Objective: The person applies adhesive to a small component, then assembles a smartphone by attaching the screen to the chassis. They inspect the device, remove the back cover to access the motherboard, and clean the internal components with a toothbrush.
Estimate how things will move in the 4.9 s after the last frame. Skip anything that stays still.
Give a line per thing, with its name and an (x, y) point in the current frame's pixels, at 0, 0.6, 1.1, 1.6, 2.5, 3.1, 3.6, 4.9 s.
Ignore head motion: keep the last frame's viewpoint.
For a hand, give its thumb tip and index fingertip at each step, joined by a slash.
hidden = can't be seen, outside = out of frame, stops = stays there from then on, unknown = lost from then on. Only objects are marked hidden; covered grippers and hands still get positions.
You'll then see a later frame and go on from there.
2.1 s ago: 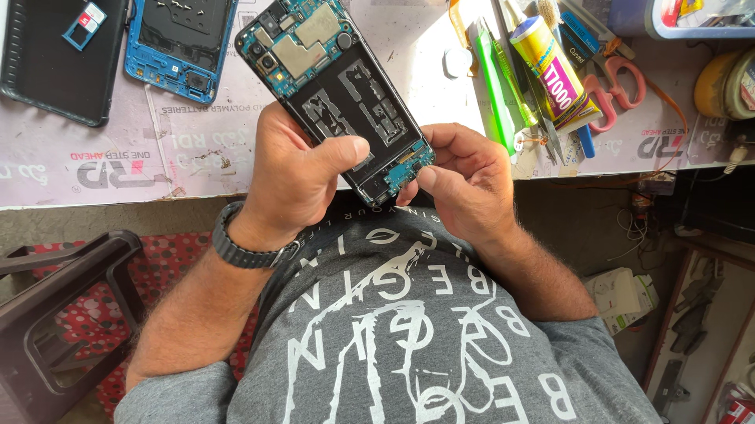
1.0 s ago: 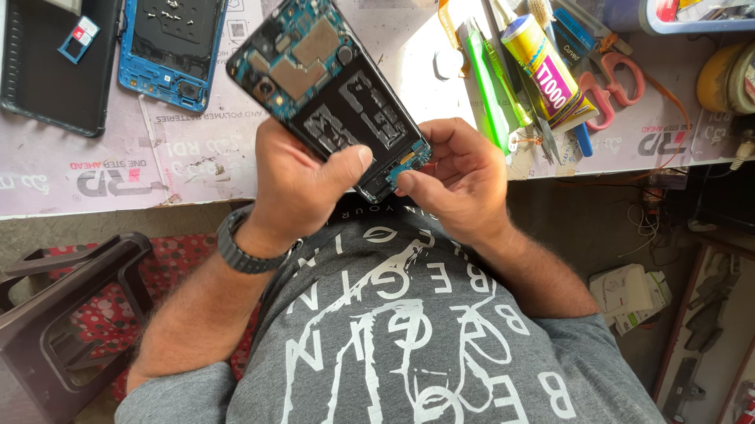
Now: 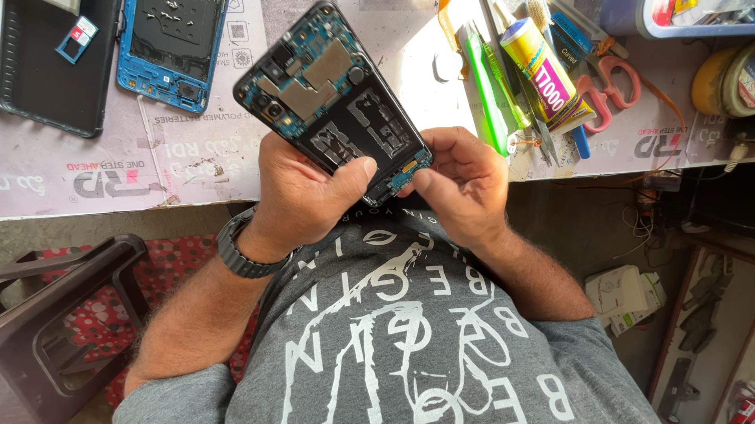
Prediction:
opened smartphone with exposed circuit boards: (336, 106) (342, 105) (345, 102) (349, 105) (348, 101) (346, 94) (335, 96) (330, 90)
left hand: (367, 163)/(376, 149) (370, 157)/(379, 141) (371, 152)/(377, 124) (366, 148)/(371, 116) (371, 148)/(385, 128) (380, 149)/(380, 116) (357, 131)/(365, 103) (343, 123)/(351, 96)
right hand: (417, 173)/(411, 145) (424, 166)/(412, 148) (432, 159)/(414, 148) (453, 150)/(414, 151) (387, 197)/(426, 105) (364, 178)/(415, 76) (382, 213)/(445, 75) (386, 213)/(431, 100)

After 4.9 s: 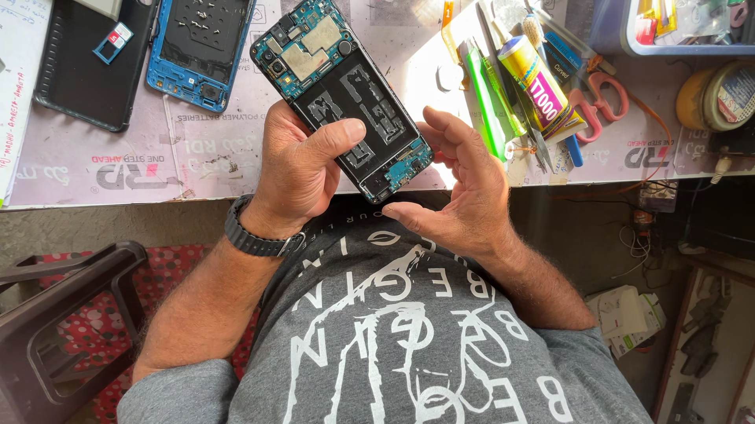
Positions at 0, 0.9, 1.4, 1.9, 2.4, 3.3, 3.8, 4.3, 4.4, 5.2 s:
opened smartphone with exposed circuit boards: (342, 99) (338, 96) (338, 99) (347, 103) (347, 107) (357, 121) stops
left hand: (353, 128)/(361, 105) (360, 133)/(371, 97) (363, 133)/(372, 99) (359, 128)/(366, 107) (361, 130)/(370, 110) (375, 144)/(380, 132) (375, 144)/(382, 117) (374, 143)/(381, 116) (374, 143)/(381, 116) (376, 148)/(382, 121)
right hand: (390, 213)/(432, 110) (424, 165)/(412, 144) (419, 168)/(412, 149) (420, 173)/(410, 136) (422, 164)/(416, 139) (412, 177)/(419, 164) (422, 168)/(425, 153) (421, 166)/(425, 151) (422, 168)/(426, 153) (427, 184)/(430, 153)

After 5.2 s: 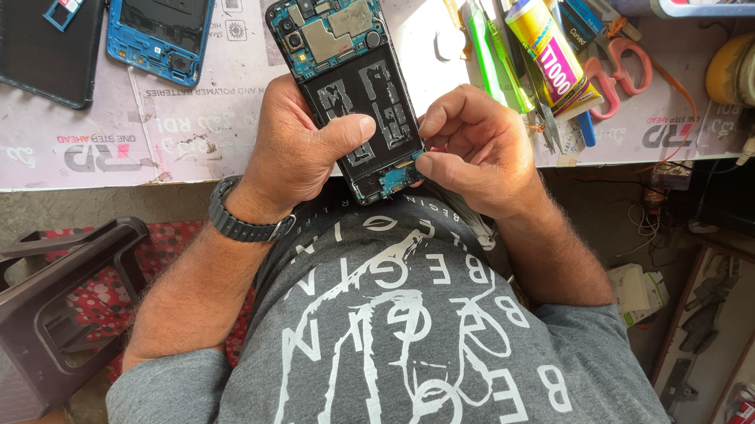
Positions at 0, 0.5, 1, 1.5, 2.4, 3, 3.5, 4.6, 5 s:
opened smartphone with exposed circuit boards: (348, 90) (348, 95) (349, 94) (348, 93) (349, 93) (347, 91) (344, 84) (348, 56) (348, 61)
left hand: (369, 124)/(375, 92) (373, 135)/(379, 120) (372, 133)/(380, 122) (372, 132)/(380, 119) (371, 127)/(377, 110) (374, 128)/(381, 110) (365, 118)/(372, 94) (372, 100)/(372, 65) (376, 102)/(375, 68)
right hand: (426, 163)/(429, 129) (421, 161)/(436, 132) (422, 166)/(436, 135) (423, 163)/(439, 135) (428, 167)/(440, 136) (426, 157)/(439, 132) (441, 150)/(442, 127) (436, 123)/(442, 82) (422, 129)/(434, 81)

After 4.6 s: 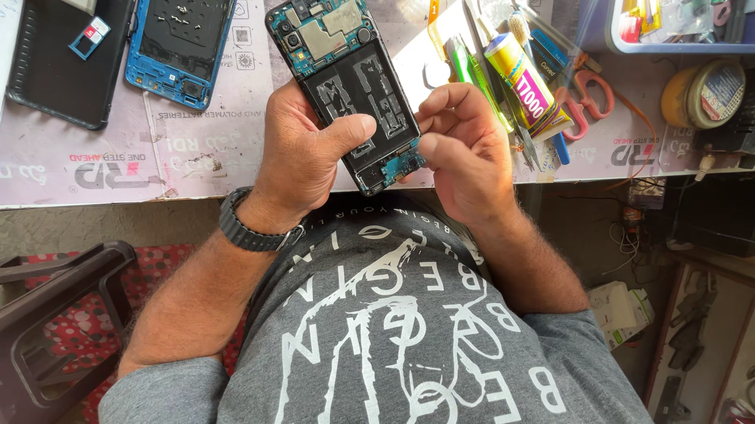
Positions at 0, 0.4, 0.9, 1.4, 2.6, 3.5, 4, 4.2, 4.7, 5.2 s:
opened smartphone with exposed circuit boards: (347, 85) (347, 89) (348, 89) (342, 83) (352, 90) (355, 90) (346, 85) (347, 87) (352, 89) (362, 99)
left hand: (369, 123)/(368, 92) (372, 124)/(371, 94) (375, 125)/(371, 96) (371, 125)/(365, 100) (381, 134)/(380, 117) (384, 138)/(384, 122) (368, 124)/(363, 85) (369, 124)/(364, 86) (379, 134)/(379, 115) (379, 138)/(376, 93)
right hand: (426, 143)/(430, 107) (414, 148)/(423, 106) (411, 146)/(427, 105) (418, 150)/(406, 108) (416, 141)/(414, 123) (418, 147)/(416, 126) (430, 163)/(405, 125) (429, 164)/(405, 126) (413, 153)/(410, 127) (426, 135)/(409, 125)

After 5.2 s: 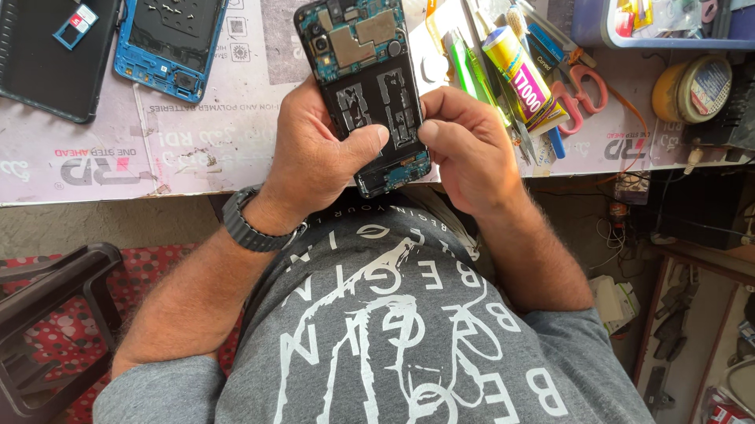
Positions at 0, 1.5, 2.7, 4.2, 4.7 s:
opened smartphone with exposed circuit boards: (365, 90) (413, 49) (417, 55) (342, 68) (342, 70)
left hand: (382, 129)/(379, 83) (353, 125)/(378, 64) (376, 122)/(371, 65) (358, 113)/(359, 97) (359, 118)/(358, 106)
right hand: (429, 128)/(411, 117) (427, 97)/(410, 68) (414, 110)/(409, 87) (405, 134)/(398, 112) (404, 134)/(398, 109)

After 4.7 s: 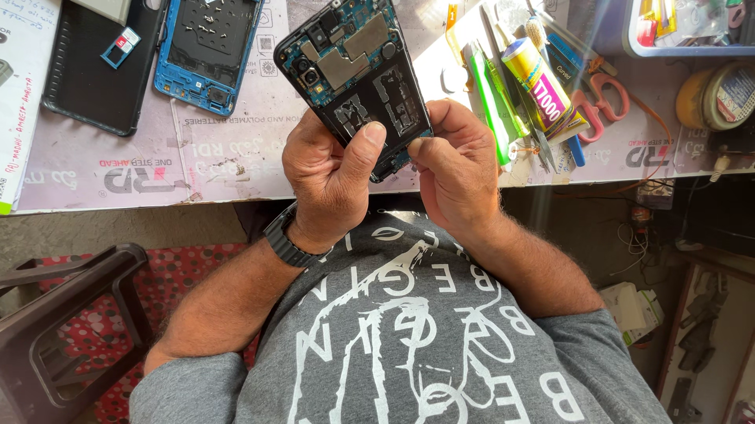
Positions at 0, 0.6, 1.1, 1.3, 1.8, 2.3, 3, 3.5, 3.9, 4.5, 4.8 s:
opened smartphone with exposed circuit boards: (357, 85) (352, 82) (360, 82) (362, 87) (357, 83) (352, 78) (361, 81) (403, 122) (414, 106) (420, 122) (408, 120)
left hand: (373, 131)/(372, 120) (367, 123)/(372, 104) (375, 128)/(377, 116) (379, 128)/(380, 119) (371, 123)/(374, 109) (362, 113)/(370, 99) (371, 117)/(377, 106) (395, 147)/(406, 115) (409, 144)/(371, 47) (224, 139)/(318, 69) (337, 110)/(320, 116)
right hand: (417, 145)/(411, 121) (420, 158)/(411, 123) (419, 151)/(413, 125) (421, 151)/(414, 124) (417, 150)/(411, 122) (436, 151)/(408, 123) (416, 146)/(401, 123) (429, 119)/(415, 102) (436, 108)/(427, 90) (441, 127)/(433, 95) (429, 122)/(420, 105)

